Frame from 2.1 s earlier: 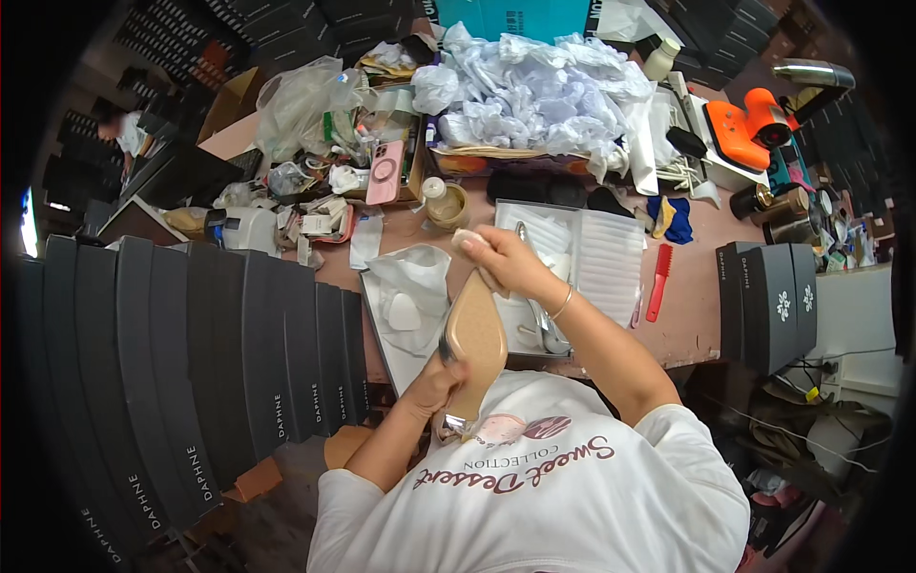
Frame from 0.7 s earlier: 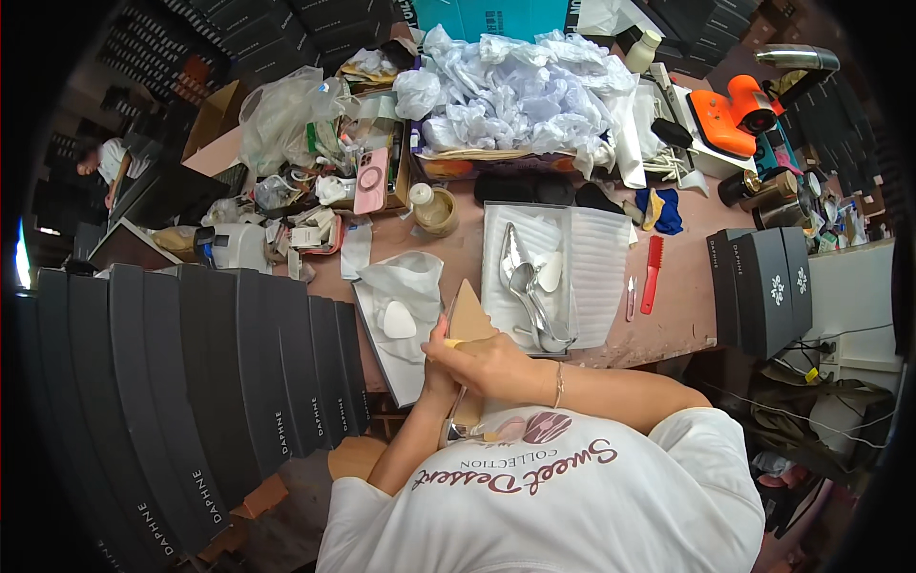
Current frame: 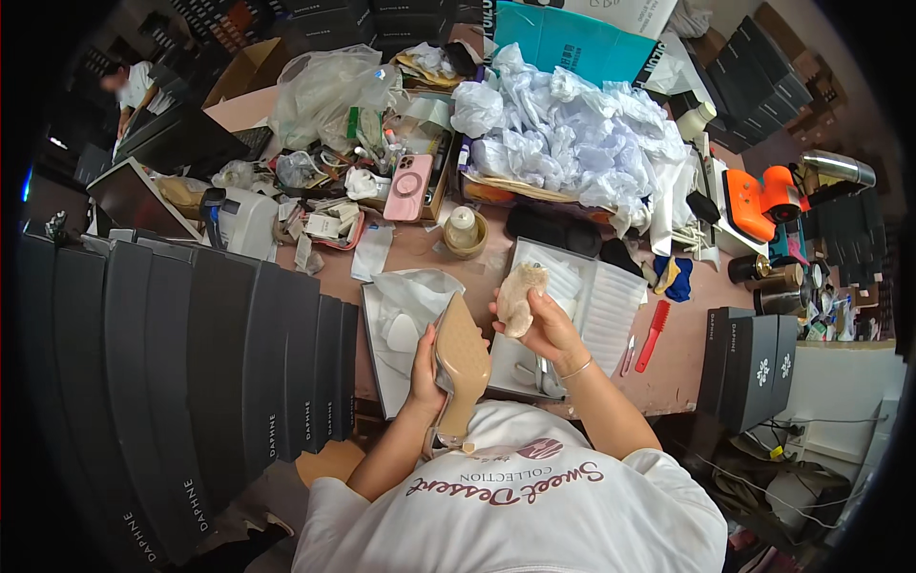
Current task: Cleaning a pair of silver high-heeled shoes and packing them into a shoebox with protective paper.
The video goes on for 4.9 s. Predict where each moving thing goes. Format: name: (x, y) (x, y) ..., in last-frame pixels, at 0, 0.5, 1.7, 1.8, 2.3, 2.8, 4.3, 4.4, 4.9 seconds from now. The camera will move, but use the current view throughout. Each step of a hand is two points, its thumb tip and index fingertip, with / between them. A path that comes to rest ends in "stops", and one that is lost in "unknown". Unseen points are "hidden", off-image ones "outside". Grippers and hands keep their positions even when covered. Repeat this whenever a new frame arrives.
silver high-heeled shoe: (459, 365) (457, 357) (455, 362) (453, 363) (495, 401) (477, 411) (446, 391) (431, 391) (391, 396)
yellowish cleaning cloth: (518, 297) (484, 221) (481, 221) (481, 209) (492, 336) (468, 336) (529, 278) (518, 238) (508, 222)
left hand: (424, 325)/(468, 322) (420, 321)/(457, 313) (419, 327)/(457, 317) (419, 328)/(457, 319) (476, 353)/(498, 332) (457, 353)/(481, 330) (417, 382)/(466, 396) (409, 389)/(452, 398) (403, 407)/(405, 403)
right hand: (536, 289)/(509, 283) (484, 238)/(471, 215) (479, 233)/(466, 204) (475, 216)/(471, 193) (488, 357)/(503, 353) (487, 351)/(487, 328) (527, 270)/(523, 265) (516, 240)/(515, 234) (448, 327)/(439, 313)

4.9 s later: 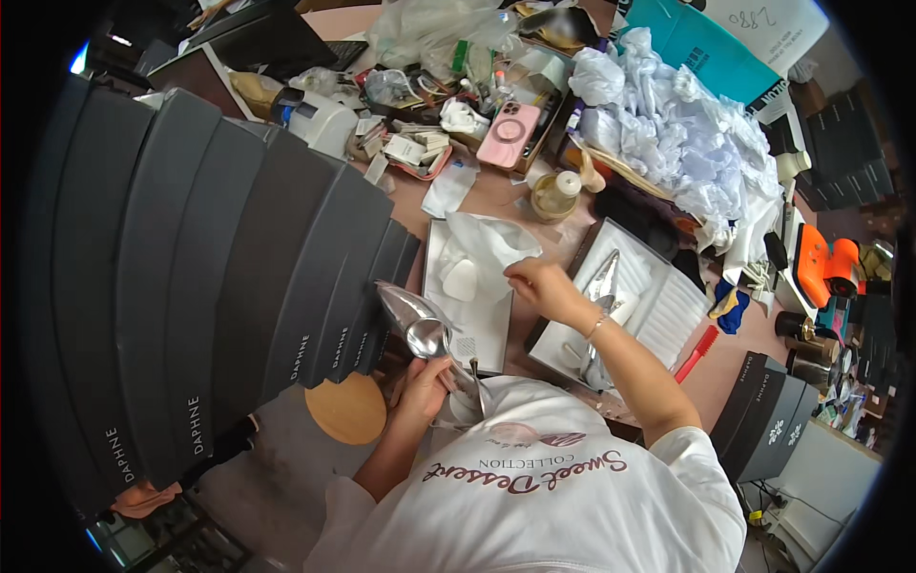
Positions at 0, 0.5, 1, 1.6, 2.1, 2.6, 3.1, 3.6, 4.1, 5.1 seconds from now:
silver high-heeled shoe: (432, 341) (459, 324) (536, 322) (541, 329) (502, 299) (466, 290) stops
silver high-heeled shoe: (603, 304) (603, 304) (603, 304) (603, 304) (611, 301) (605, 305) (584, 316) (557, 321) (586, 328) (553, 313)
white toe insert: (459, 279) (507, 317) (525, 326) (545, 336) (502, 285) (474, 277) stops
white toe insert: (625, 313) (625, 313) (625, 313) (625, 313) (625, 313) (625, 313) (635, 315) (609, 330) (577, 347) (554, 294)
left hand: (441, 355)/(444, 352) (434, 323)/(468, 322) (526, 330)/(539, 334) (526, 327)/(544, 333) (489, 303)/(503, 312) (561, 315)/(571, 319) (578, 339)/(582, 340) (557, 332)/(566, 331) (563, 307)/(597, 330) (546, 304)/(560, 326)
right hand: (513, 286)/(508, 268) (526, 305)/(521, 298) (543, 357)/(549, 329) (559, 361)/(552, 336) (573, 335)/(590, 313) (569, 336)/(570, 311) (632, 335)/(632, 325) (643, 300)/(646, 287) (580, 335)/(589, 309) (598, 317)/(625, 282)

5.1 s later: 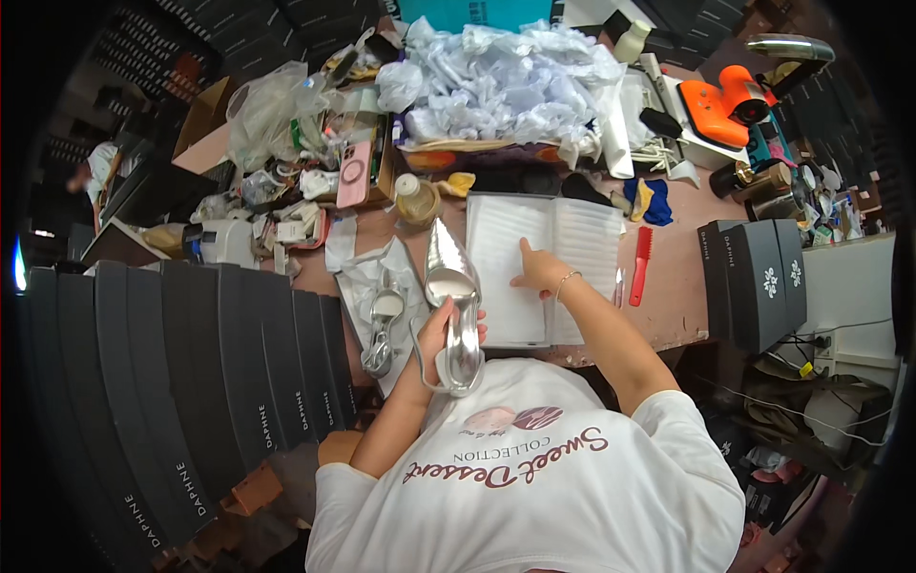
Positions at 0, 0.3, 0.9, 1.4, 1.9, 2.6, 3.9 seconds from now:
silver high-heeled shoe: (454, 301) (457, 307) (457, 291) (419, 280) (471, 365) (528, 390) (514, 376)
white toe insert: (451, 285) (462, 289) (462, 285) (417, 275) (473, 363) (531, 388) (514, 368)
white tissue paper sheet: hidden hidden hidden hidden hidden (540, 259) (491, 309)
ribbed white foam sheet: (504, 261) (504, 261) (492, 233) (477, 257) (496, 258) (517, 245) (517, 245)
left hand: (447, 297)/(475, 309) (465, 304)/(483, 309) (462, 303)/(479, 307) (425, 288)/(430, 285) (462, 371)/(474, 361) (518, 350)/(518, 318) (471, 317)/(472, 293)
right hand: (516, 283)/(528, 239) (519, 284)/(523, 239) (446, 294)/(430, 293) (527, 234)/(524, 228) (511, 231)/(507, 219) (557, 231)/(543, 240) (512, 295)/(512, 296)

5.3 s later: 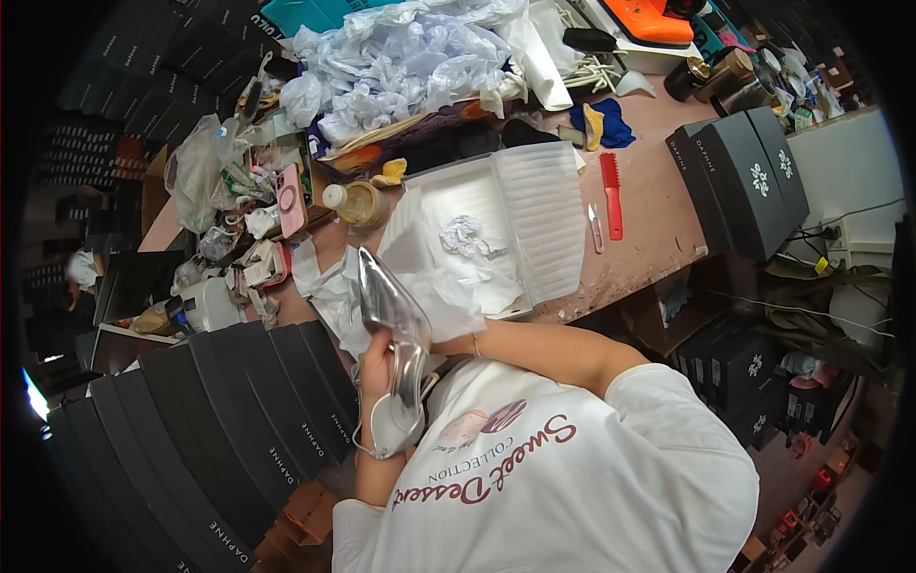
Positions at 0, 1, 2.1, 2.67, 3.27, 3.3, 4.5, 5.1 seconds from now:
silver high-heeled shoe: (398, 337) (393, 300) (422, 345) (451, 354) (439, 370) (440, 368) (448, 319) (432, 304)
white toe insert: hidden (388, 284) hidden (456, 346) hidden hidden hidden hidden
white tissue paper sheet: (434, 294) hidden (454, 301) (431, 303) (446, 317) (446, 315) (395, 259) (398, 265)
white fabric dust bag: (490, 284) (517, 215) (450, 234) (450, 234) (450, 234) (450, 234) (450, 234) (457, 227)
left hand: (381, 326)/(398, 316) (380, 284)/(398, 280) (410, 326)/(413, 302) (440, 340)/(444, 315) (439, 341)/(436, 301) (436, 342)/(433, 302) (414, 286)/(402, 266) (406, 281)/(384, 257)
right hand: (413, 342)/(404, 332) (534, 214)/(521, 204) (455, 285)/(441, 256) (481, 284)/(475, 283) (477, 352)/(453, 344) (481, 359)/(459, 351) (411, 305)/(399, 300) (487, 254)/(479, 240)

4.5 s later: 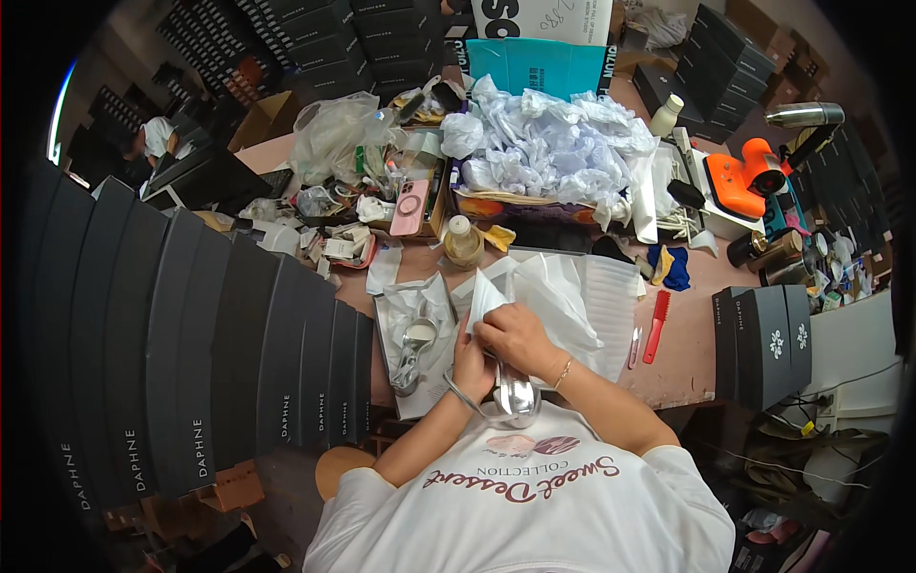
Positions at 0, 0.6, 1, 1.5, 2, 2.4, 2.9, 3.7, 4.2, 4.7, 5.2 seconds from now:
silver high-heeled shoe: (505, 365) (497, 347) (484, 350) (502, 350) (511, 360) (507, 358) (530, 352) (631, 329) stops
white tissue paper sheet: (487, 298) (483, 305) (471, 311) (492, 308) (508, 306) (512, 303) (522, 296) (634, 314) stops
white fabric dust bag: (551, 298) (547, 297) (541, 346) (557, 304) (557, 304) (557, 304) (557, 304) (569, 316) (560, 333) (605, 289) (590, 344)
crumpled paper wad: (545, 302) (545, 302) (545, 302) (574, 262) (499, 337) hidden hidden hidden hidden hidden hidden
left hand: (485, 328)/(480, 309) (485, 320)/(472, 293) (472, 328)/(464, 308) (492, 326)/(487, 305) (504, 351)/(494, 297) (503, 330)/(499, 306) (519, 324)/(501, 300) (545, 347)/(533, 312) (553, 314)/(552, 320) (572, 347)/(590, 325) (615, 442)/(636, 427)
right hand: (488, 338)/(482, 330) (550, 331)/(548, 317) (531, 334)/(542, 333) (563, 268)/(571, 250) (513, 344)/(508, 332) (508, 345)/(508, 325) (533, 322)/(539, 281) (572, 348)/(571, 324) (560, 319)/(557, 319) (609, 299)/(597, 294) (591, 327)/(575, 323)

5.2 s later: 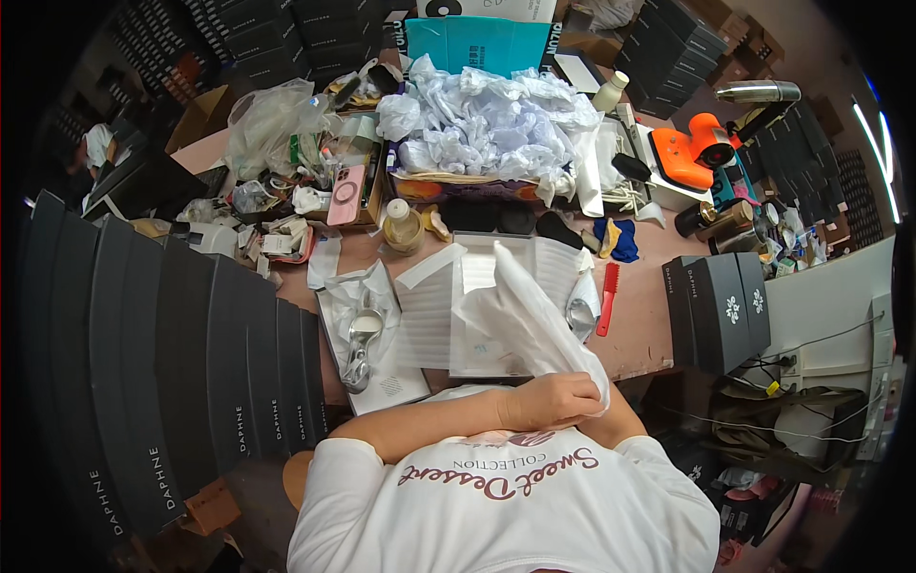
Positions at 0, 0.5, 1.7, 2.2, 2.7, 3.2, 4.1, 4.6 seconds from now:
silver high-heeled shoe: (361, 337) (361, 337) (361, 337) (361, 337) (361, 337) (361, 337) (421, 394) (430, 390)
white toe insert: (365, 324) (365, 324) (365, 324) (365, 324) (365, 324) (385, 344) (429, 385) (440, 386)
white fabric dust bag: (544, 322) (505, 322) (541, 300) (494, 303) (481, 278) (430, 352) (398, 302) (476, 314)
ribbed white foam sheet: (426, 305) (426, 305) (434, 314) (497, 284) stops
left hand: (580, 419)/(599, 403) (448, 313)/(449, 301) (503, 368)/(507, 354) (466, 317)/(467, 310) (402, 301)/(416, 293) (365, 319)/(384, 316) (396, 373)/(405, 365) (418, 347)/(437, 351)
right hand: (542, 305)/(525, 302) (484, 345)/(481, 328) (549, 301)/(542, 278) (512, 315)/(520, 280) (578, 304)/(566, 309) (455, 342)/(455, 332) (445, 310)/(449, 313) (478, 319)/(471, 321)

